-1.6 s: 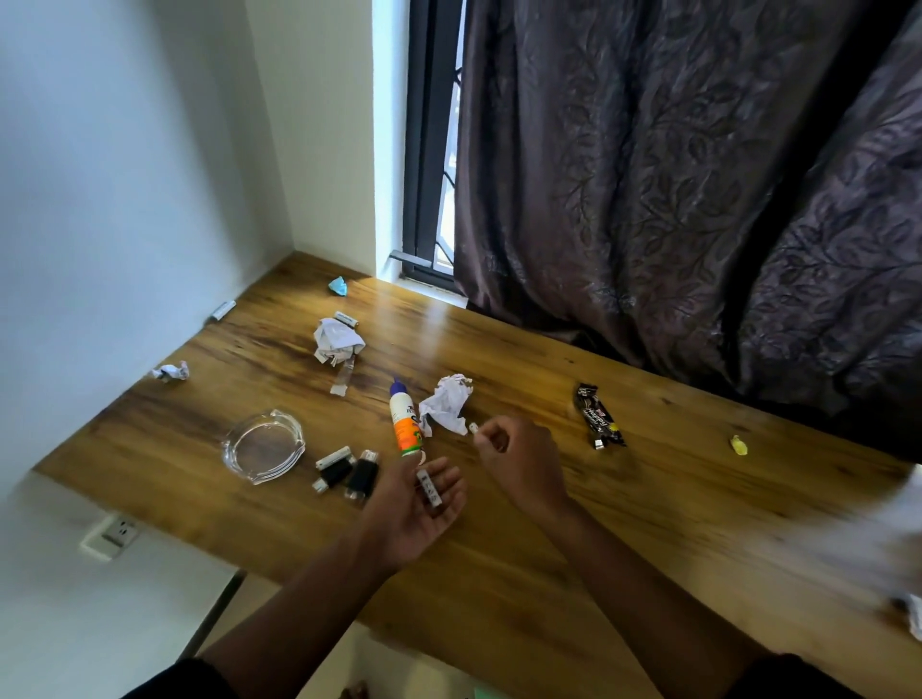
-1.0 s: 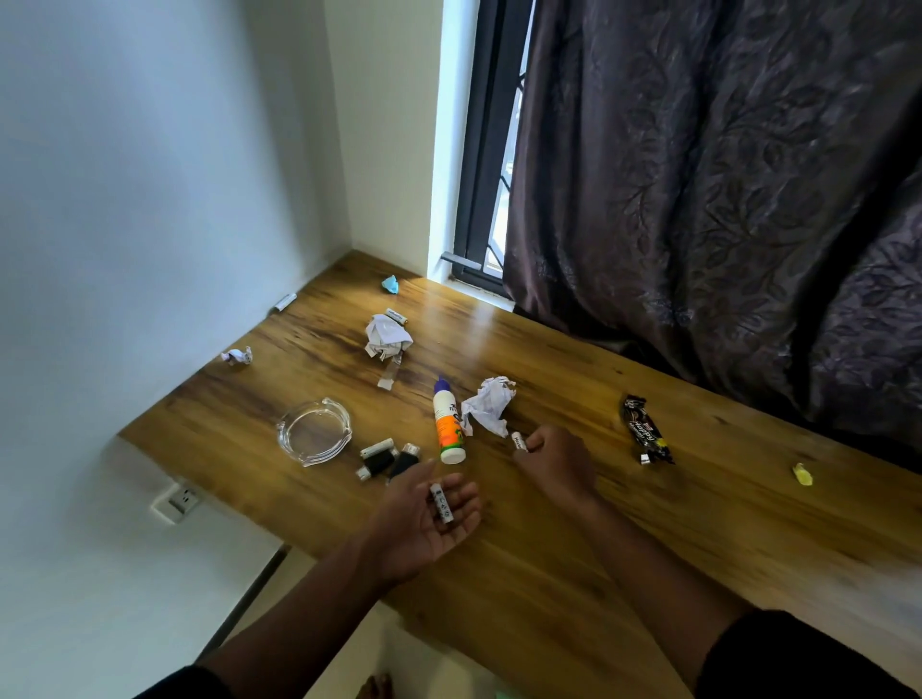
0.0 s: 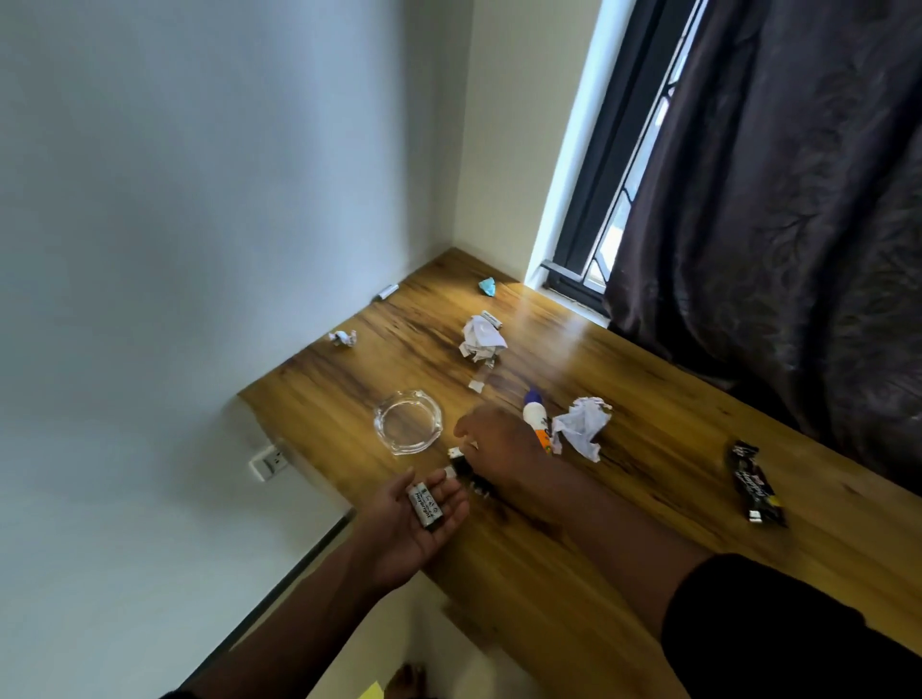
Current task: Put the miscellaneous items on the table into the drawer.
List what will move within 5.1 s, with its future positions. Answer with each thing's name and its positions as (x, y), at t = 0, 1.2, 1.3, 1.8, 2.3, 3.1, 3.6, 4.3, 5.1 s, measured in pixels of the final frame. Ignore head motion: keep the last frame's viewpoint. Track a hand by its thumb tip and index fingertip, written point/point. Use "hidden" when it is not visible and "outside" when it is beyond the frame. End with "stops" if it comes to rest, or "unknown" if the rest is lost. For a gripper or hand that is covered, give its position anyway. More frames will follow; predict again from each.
white battery: (421, 506) (402, 407) (396, 403) (375, 386) (389, 358) (372, 356) (351, 374) (357, 385) hidden
white battery: (429, 502) (407, 404) (401, 400) (379, 384) (394, 356) (377, 354) (356, 371) hidden hidden
white battery: (460, 451) (412, 402) (406, 398) (384, 380) (398, 353) (382, 351) (361, 368) hidden hidden
white battery: (491, 319) (491, 319) (491, 318) (489, 316) (464, 278) (388, 350) (366, 366) hidden hidden
white battery: (388, 291) (388, 291) (388, 291) (388, 291) (388, 291) (388, 291) (389, 290) (366, 371) hidden
left hand: (417, 470)/(450, 477) (391, 380)/(426, 381) (387, 376)/(420, 377) (374, 362)/(401, 363) (380, 330)/(413, 334) (375, 324)/(400, 328) (358, 345)/(382, 346) (360, 352)/(387, 358) (398, 379)/(417, 406)
right hand: (462, 445)/(457, 437) (440, 348)/(434, 342) (467, 320)/(462, 316) (494, 315)/(494, 309) (468, 287)/(471, 285) (405, 298)/(408, 291) (377, 300)/(398, 293) (373, 386)/(359, 346) (394, 429)/(408, 403)

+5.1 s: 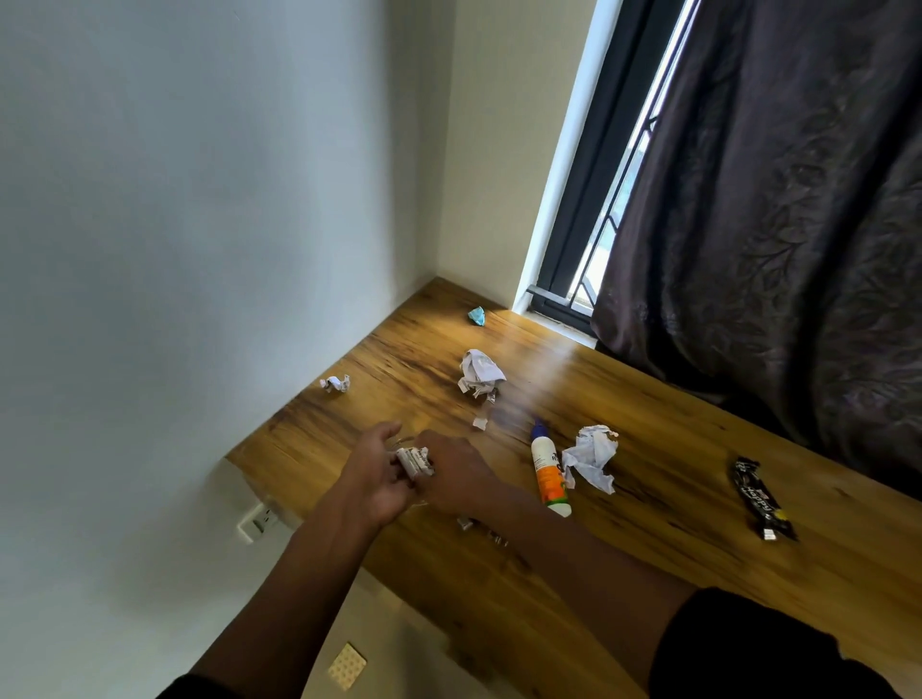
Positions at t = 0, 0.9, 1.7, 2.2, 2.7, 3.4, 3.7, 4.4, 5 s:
wooden desk drawer: hidden hidden hidden hidden hidden (430, 630) (430, 630) (415, 645) outside
left hand: (406, 430)/(426, 454) (399, 433)/(404, 445) (409, 476)/(404, 446) (393, 491)/(383, 457) (440, 612)/(407, 548) (409, 698)/(407, 686) (349, 589)/(375, 612) (323, 576)/(367, 616) (250, 685)/outside
right hand: (405, 483)/(415, 452) (425, 472)/(422, 451) (418, 475)/(421, 469) (436, 484)/(428, 464) (465, 641)/(464, 620) outside outside outside outside

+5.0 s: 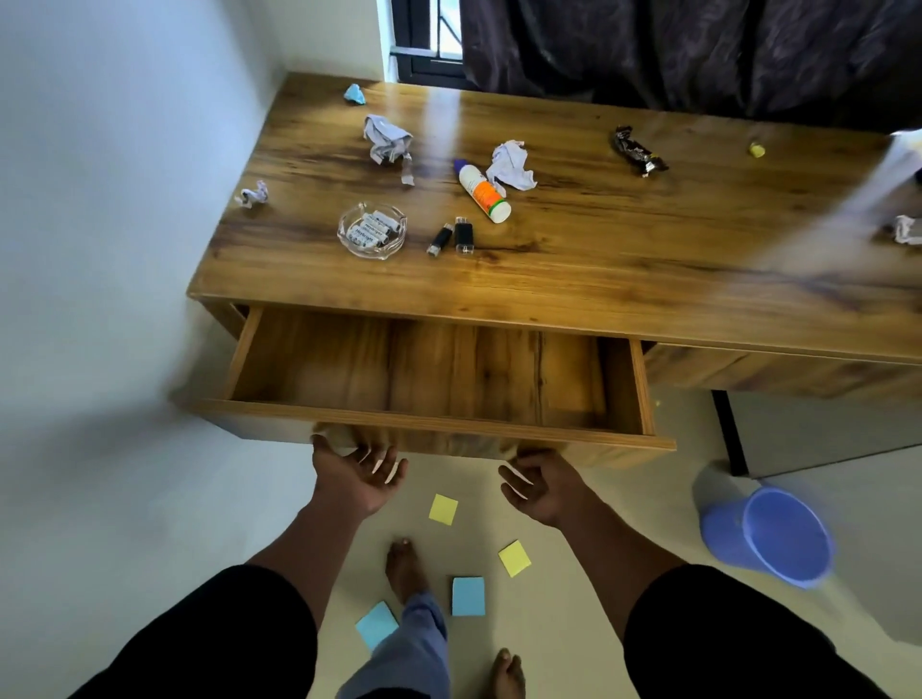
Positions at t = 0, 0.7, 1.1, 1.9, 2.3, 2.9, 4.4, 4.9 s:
wooden desk drawer: (435, 435) (427, 463) (425, 459) (421, 497) (418, 531) (411, 576) (415, 637) (450, 528)
left hand: (329, 427)/(380, 433) (459, 470)/(442, 442) (467, 499)/(444, 458) (461, 501)/(439, 497) (464, 524)/(443, 499) (448, 542)/(434, 568) (448, 601)/(429, 640) (452, 580)/(441, 592)
right hand: (513, 468)/(511, 459) (490, 465)/(488, 447) (515, 500)/(514, 460) (488, 546)/(513, 501) (477, 563)/(508, 544) unknown

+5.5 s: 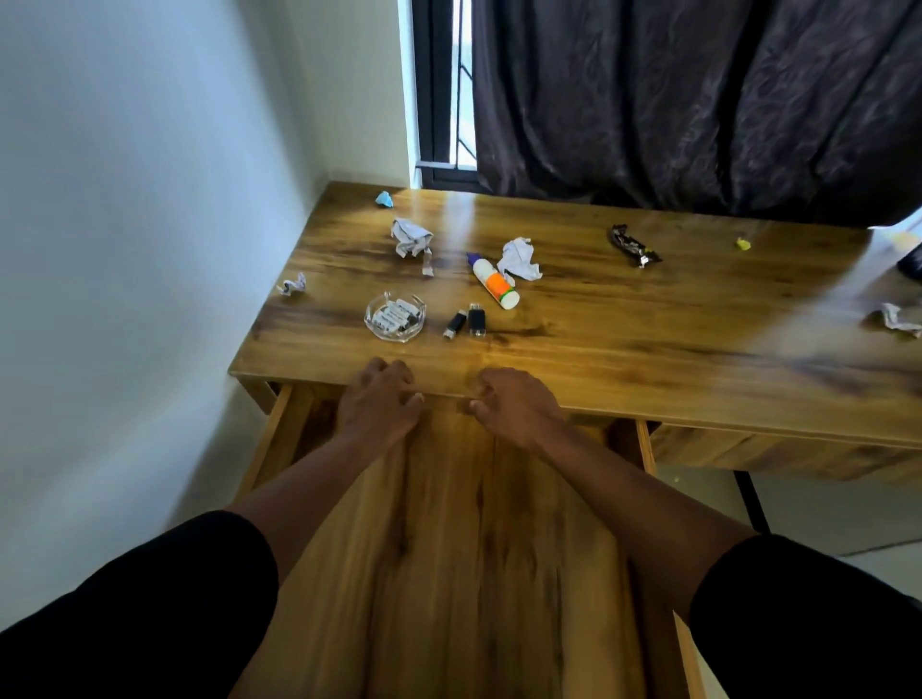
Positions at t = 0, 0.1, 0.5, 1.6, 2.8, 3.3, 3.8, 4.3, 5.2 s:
clear glass dish: (395, 316) (395, 316) (395, 316) (397, 317) (466, 505) (472, 528) stops
slim black USB adapter: (455, 324) (455, 324) (455, 324) (455, 324) (455, 324) (455, 324) (455, 324) (456, 320) (432, 406)
wide black USB adapter: (477, 320) (477, 320) (477, 320) (477, 320) (477, 320) (477, 320) (477, 320) (476, 321) (468, 392)
left hand: (420, 395)/(411, 381) (411, 379)/(394, 351) (406, 342)/(363, 303) (416, 340)/(369, 298) (473, 546)/(470, 463) (477, 576)/(475, 479) (443, 359)/(411, 312) (445, 337)/(469, 300) (435, 428)/(434, 376)
right hand: (471, 402)/(474, 393) (474, 383)/(477, 368) (467, 351)/(479, 314) (462, 344)/(476, 306) (480, 380)/(496, 339) (479, 382)/(493, 338) (477, 377)/(491, 331) (472, 349)/(473, 305) (451, 424)/(469, 372)

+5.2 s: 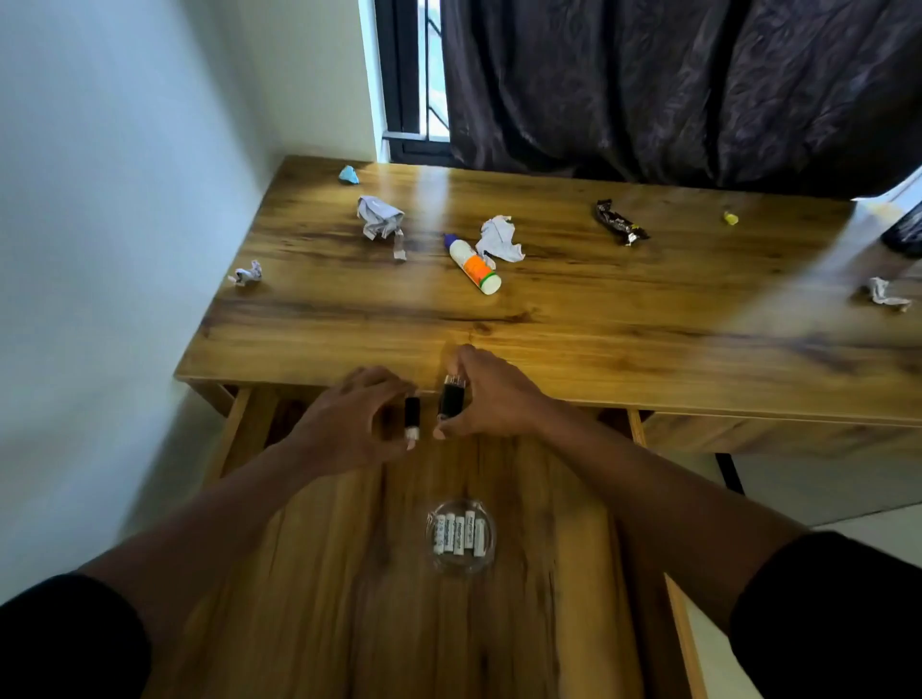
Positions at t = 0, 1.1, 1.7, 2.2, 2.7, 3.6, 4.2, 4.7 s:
slim black USB adapter: (412, 417) (387, 551) (396, 545) stops
wide black USB adapter: (452, 399) (414, 553) (421, 547) stops
white and orange glue bottle: (474, 265) (474, 265) (474, 265) (471, 266) (457, 271) (538, 489) (572, 591) outside
wooden desk drawer: (418, 663) (418, 663) (418, 663) (418, 663) (418, 663) (418, 663) (418, 663) outside
left hand: (416, 442)/(413, 382) (390, 581)/(391, 519) (442, 389)/(433, 365) (474, 386)/(447, 324) (476, 386)/(447, 323) (473, 408)/(459, 349) outside/(505, 672) outside
right hand: (435, 437)/(453, 376) (407, 584)/(417, 519) (459, 388)/(463, 379) (480, 274)/(493, 269) (456, 290)/(474, 279) (512, 504)/(534, 489) (518, 571)/(542, 534) (533, 611)/(536, 597)

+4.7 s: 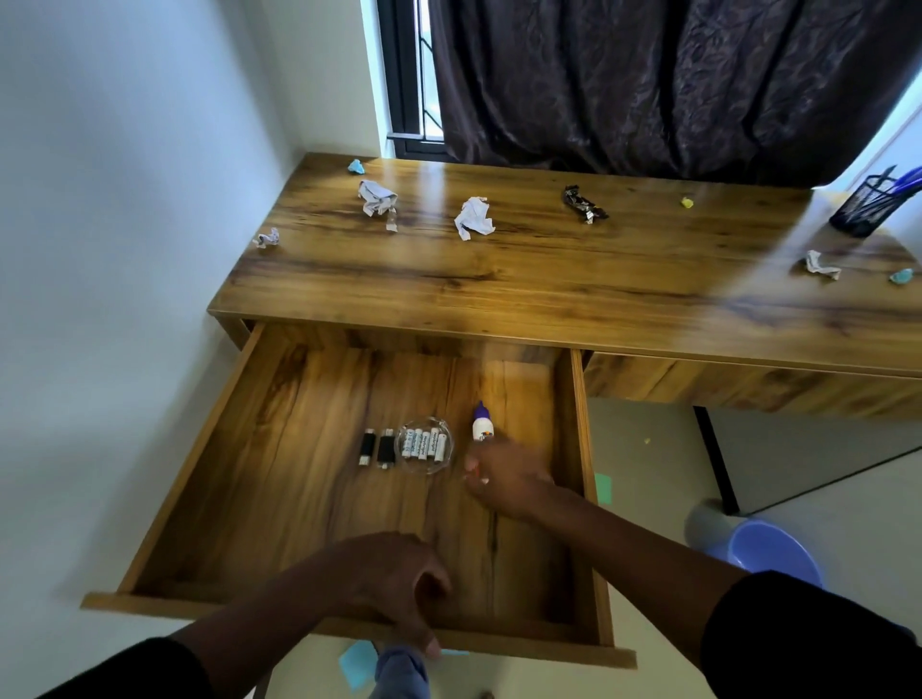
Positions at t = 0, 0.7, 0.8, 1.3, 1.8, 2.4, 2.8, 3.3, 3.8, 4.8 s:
wooden desk drawer: (360, 630) (371, 628) (372, 618) (387, 537) (394, 452) (398, 408) (402, 394) (404, 371) (395, 358) (377, 336)
left hand: (441, 645)/(456, 587) (431, 655)/(445, 599) (431, 641)/(445, 586) (440, 554)/(449, 497) (454, 460)/(448, 378) (460, 415)/(450, 323) (455, 401)/(457, 318) (460, 376)/(459, 316) (458, 359)/(454, 314) (435, 349)/(443, 342)
right hand: (466, 475)/(470, 469) (470, 650)/(474, 612) (471, 639)/(472, 600) (473, 546)/(471, 512) (479, 461)/(476, 387) (481, 415)/(501, 320) (483, 401)/(490, 324) (483, 375)/(494, 320) (484, 358)/(493, 322) (497, 355)/(501, 347)

